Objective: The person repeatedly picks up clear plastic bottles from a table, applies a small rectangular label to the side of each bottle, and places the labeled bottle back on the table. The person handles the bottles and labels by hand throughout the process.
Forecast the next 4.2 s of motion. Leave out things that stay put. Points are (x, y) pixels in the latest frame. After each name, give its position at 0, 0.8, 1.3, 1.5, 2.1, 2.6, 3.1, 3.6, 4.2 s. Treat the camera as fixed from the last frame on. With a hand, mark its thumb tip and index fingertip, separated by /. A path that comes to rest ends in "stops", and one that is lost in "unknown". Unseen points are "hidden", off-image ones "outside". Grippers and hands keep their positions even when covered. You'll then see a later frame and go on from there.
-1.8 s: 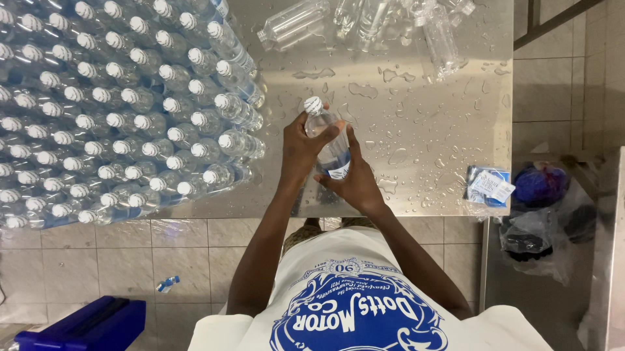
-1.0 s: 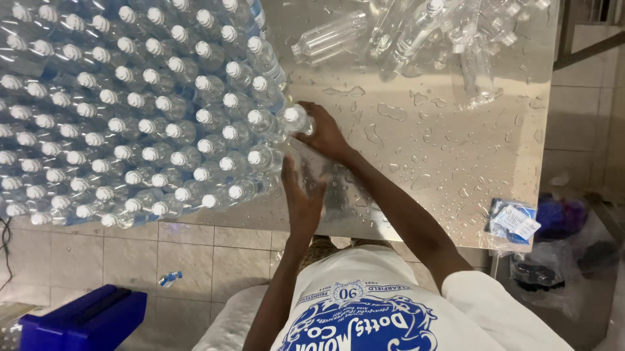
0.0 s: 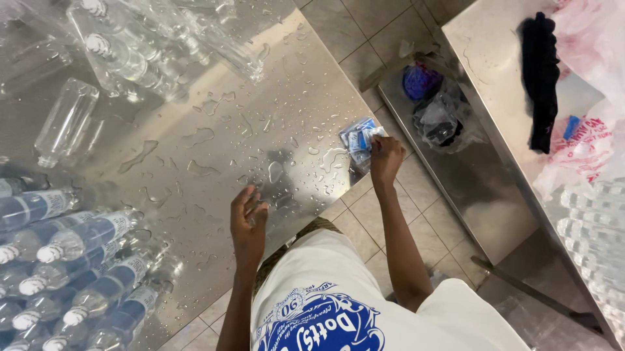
clear bottle with white cap: (125, 62) (125, 62) (193, 187) (206, 211) (165, 228) (162, 247) (158, 242) (150, 248) (104, 260)
blue and white label: (372, 137) (174, 225) (133, 225) (132, 224) (174, 239) (168, 267) (172, 279) (142, 275) (106, 270)
left hand: (265, 206)/(251, 188) (175, 224)/(162, 219) (116, 232)/(125, 231) (116, 227)/(126, 231) (164, 239)/(156, 225) (145, 245)/(121, 228) (136, 243)/(118, 231) (150, 268)/(95, 260) (168, 279)/(130, 277)
right hand: (371, 141)/(373, 138) (123, 91)/(140, 52) (217, 203)/(206, 166) (229, 228)/(219, 192) (190, 257)/(187, 198) (153, 284)/(151, 215) (150, 295)/(158, 229) (162, 258)/(135, 231) (154, 241)/(140, 223)

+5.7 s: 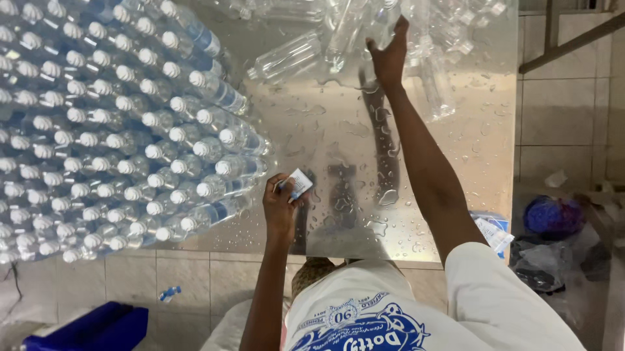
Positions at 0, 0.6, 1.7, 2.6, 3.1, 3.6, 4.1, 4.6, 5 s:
clear bottle with white cap: (387, 24) (326, 195) (290, 224) (292, 212) (288, 215) (228, 215) (230, 209) stops
blue and white label: (297, 185) (291, 170) (291, 229) (307, 240) (283, 227) (262, 216) (245, 207) stops
blue and white label: hidden hidden hidden hidden hidden hidden (489, 234) (441, 226) (320, 187)
left hand: (291, 181)/(288, 178) (277, 160)/(279, 167) (300, 201)/(293, 182) (295, 197)/(281, 201) (297, 223)/(278, 195) (235, 225)/(207, 214) (296, 223)/(282, 208) (384, 224)/(378, 203) (309, 190)/(304, 180)
right hand: (367, 37)/(398, 15) (330, 217)/(333, 179) (285, 237)/(308, 177) (290, 260)/(297, 217) (286, 232)/(295, 191) (236, 229)/(233, 194) (480, 232)/(487, 233) (446, 231)/(449, 231) (330, 146)/(332, 139)

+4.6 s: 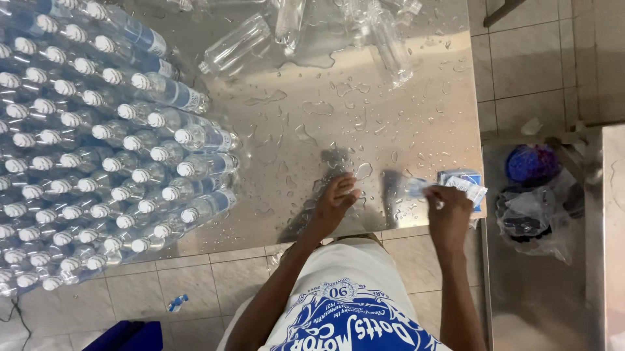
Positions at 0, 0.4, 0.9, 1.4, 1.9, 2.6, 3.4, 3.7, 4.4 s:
clear bottle with white cap: (290, 21) (290, 21) (294, 9) (308, 182) (295, 198) (274, 204) (255, 206) (255, 209) (242, 204)
blue and white label: (417, 187) (291, 169) (255, 190) (268, 154) (266, 174) (279, 206) (273, 219) (277, 224) hidden
left hand: (359, 194)/(352, 176) (281, 174)/(275, 165) (246, 188)/(251, 183) (256, 152)/(258, 158) (263, 177)/(249, 158) (269, 213)/(272, 186) (255, 194)/(240, 163) (256, 198)/(239, 162) (259, 212)/(212, 185)
right hand: (422, 191)/(424, 191) (294, 127)/(296, 119) (286, 31)/(316, 19) (321, 213)/(321, 175) (312, 224)/(311, 177) (288, 236)/(307, 179) (260, 244)/(268, 186) (264, 250)/(271, 192) (265, 205)/(251, 172)

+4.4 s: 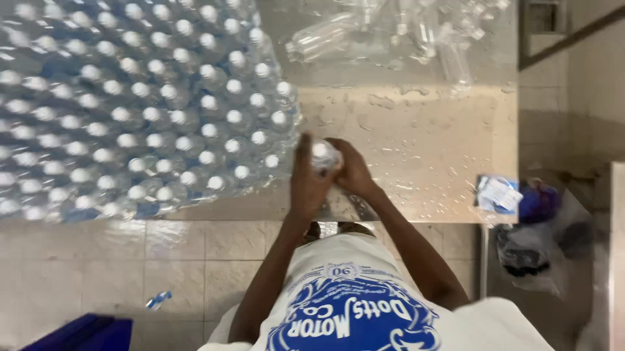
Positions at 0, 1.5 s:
left hand: (343, 167)/(309, 132) (485, 196)/(469, 191)
right hand: (331, 173)/(327, 138) (500, 198)/(509, 204)

